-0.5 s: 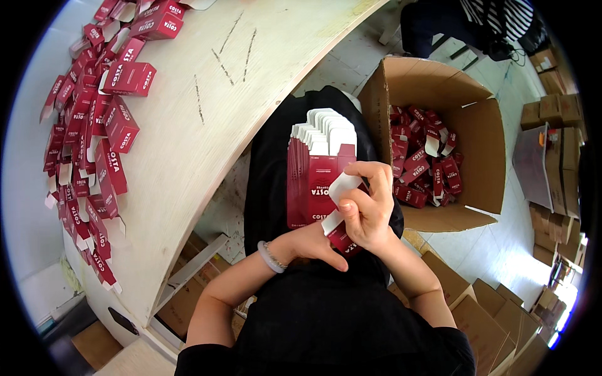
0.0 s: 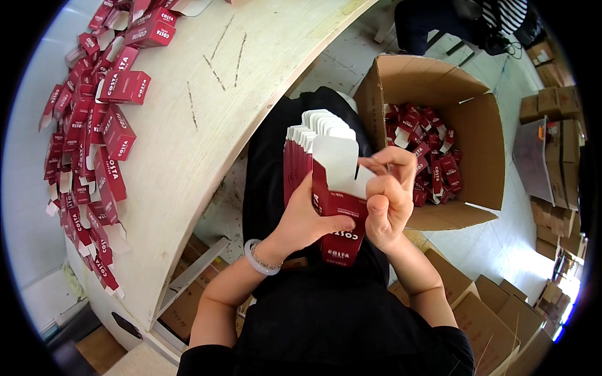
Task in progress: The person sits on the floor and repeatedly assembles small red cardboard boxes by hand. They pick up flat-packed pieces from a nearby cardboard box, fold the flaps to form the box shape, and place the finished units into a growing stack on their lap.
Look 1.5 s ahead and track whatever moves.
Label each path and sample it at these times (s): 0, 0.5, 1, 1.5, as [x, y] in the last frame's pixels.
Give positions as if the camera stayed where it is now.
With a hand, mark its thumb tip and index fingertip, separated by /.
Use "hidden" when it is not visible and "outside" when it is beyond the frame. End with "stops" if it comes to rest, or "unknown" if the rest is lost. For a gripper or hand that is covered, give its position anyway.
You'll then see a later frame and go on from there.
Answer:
small red Costa cardboard box: [340, 216] [330, 252] [319, 200] [336, 211]
left hand: [352, 225]/[340, 168] [345, 256]/[330, 196] [341, 222]/[312, 165] [361, 225]/[326, 164]
right hand: [362, 209]/[364, 193] [351, 214]/[354, 208] [338, 181]/[318, 163] [342, 205]/[334, 180]

